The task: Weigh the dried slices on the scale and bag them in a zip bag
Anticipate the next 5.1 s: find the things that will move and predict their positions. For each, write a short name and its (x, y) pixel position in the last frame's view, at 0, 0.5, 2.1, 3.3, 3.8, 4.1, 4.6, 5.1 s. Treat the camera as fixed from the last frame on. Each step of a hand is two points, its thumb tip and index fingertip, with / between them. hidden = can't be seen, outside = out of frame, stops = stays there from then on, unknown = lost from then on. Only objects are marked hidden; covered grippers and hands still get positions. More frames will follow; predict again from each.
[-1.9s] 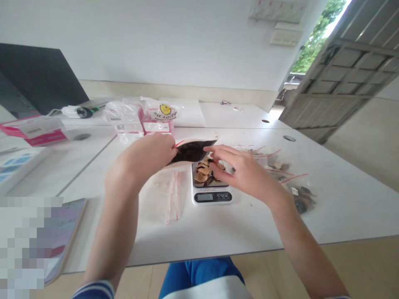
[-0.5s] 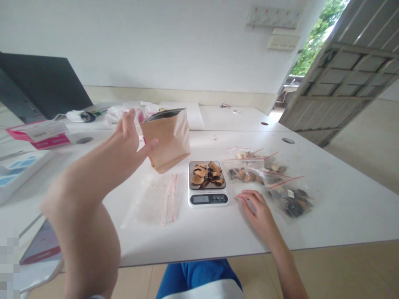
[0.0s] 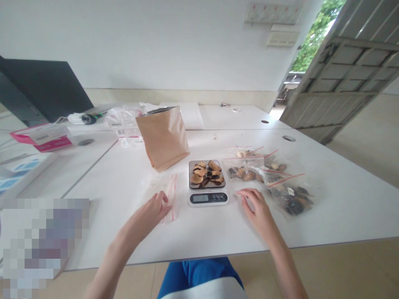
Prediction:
brown paper pouch: (164, 139) (164, 139) (169, 141) (187, 159) (171, 162) (173, 159) (176, 155) (175, 156)
small dried slice: hidden hidden hidden hidden hidden hidden (197, 154) (215, 182)
left hand: (168, 203)/(167, 205) (167, 201)/(167, 204) (151, 116)/(159, 116) (176, 164)/(182, 167) (178, 168)/(185, 172) unknown
right hand: (243, 198)/(236, 195) (234, 201)/(226, 196) (245, 191)/(240, 189) (185, 167)/(181, 172) unknown

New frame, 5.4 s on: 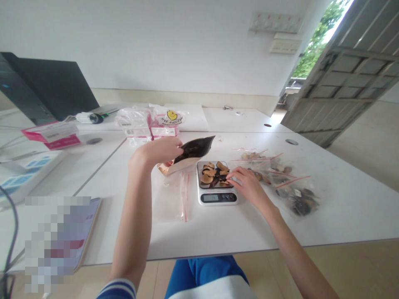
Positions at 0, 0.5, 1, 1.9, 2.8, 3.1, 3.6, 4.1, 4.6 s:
brown paper pouch: (188, 154) (182, 148) (178, 143) (173, 140) stops
clear zip bag: (170, 198) (170, 198) (170, 198) (168, 194) (193, 178) (186, 173) stops
left hand: (182, 153)/(182, 157) (179, 134)/(176, 133) (166, 120)/(163, 127) (186, 198)/(186, 184) (173, 169)/(181, 163) (166, 166)/(172, 164) (176, 162)/(178, 158) (175, 167)/(177, 161) (175, 167)/(176, 161)
right hand: (229, 179)/(227, 180) (248, 196)/(243, 194) (249, 197)/(245, 192) (252, 195)/(246, 191) (229, 184)/(222, 179) (239, 186)/(235, 174) (205, 177)/(210, 161) (205, 177)/(203, 168) (205, 168)/(206, 169)

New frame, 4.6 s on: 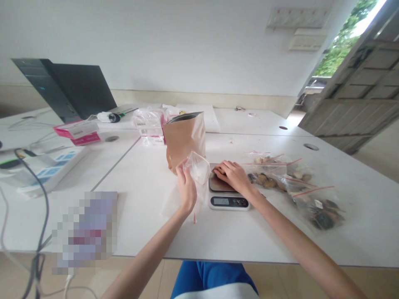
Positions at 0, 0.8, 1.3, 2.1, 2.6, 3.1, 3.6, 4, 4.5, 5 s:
clear zip bag: (197, 172) (197, 174) (198, 182) (201, 178) (208, 185) (208, 190) (208, 189) (207, 187) (213, 197) (211, 197)
pile of dried slices: (220, 173) (211, 159) (201, 174) (200, 179) (207, 189) (208, 189) (208, 190) (204, 190) (211, 197) (211, 198)
small bunch of dried slices: hidden (228, 176) (228, 176) (234, 178) (237, 171) (215, 180) hidden hidden hidden hidden
dark dried slice: hidden hidden hidden hidden hidden (228, 210) (228, 210) (230, 221) hidden hidden
left hand: (186, 168)/(187, 161) (189, 169)/(191, 160) (189, 169)/(193, 160) (187, 169)/(192, 161) (192, 175)/(195, 167) (192, 179)/(192, 168) (189, 180)/(190, 168) (182, 186)/(186, 172) (192, 192)/(194, 178) (194, 198)/(192, 178)
right hand: (215, 170)/(216, 171) (205, 147)/(207, 156) (196, 163)/(193, 163) (228, 178)/(224, 176) (222, 157)/(216, 157) (201, 175)/(203, 172) (221, 178)/(218, 177) (234, 224)/(225, 224) (225, 183)/(211, 181) (217, 215)/(229, 190)

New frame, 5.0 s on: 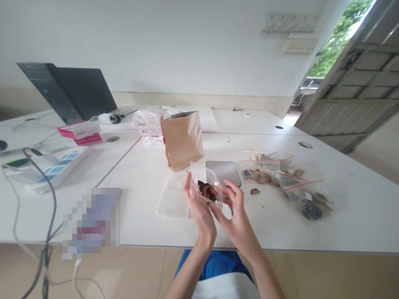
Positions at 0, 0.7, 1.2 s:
clear zip bag: (207, 188) (220, 203) (218, 203)
pile of dried slices: (208, 191) (219, 208) (218, 209)
left hand: (192, 190)/(190, 173) (199, 183)/(204, 188) (194, 187)/(195, 190)
right hand: (213, 205)/(224, 183) (248, 188)/(240, 191) (241, 189)/(234, 186)

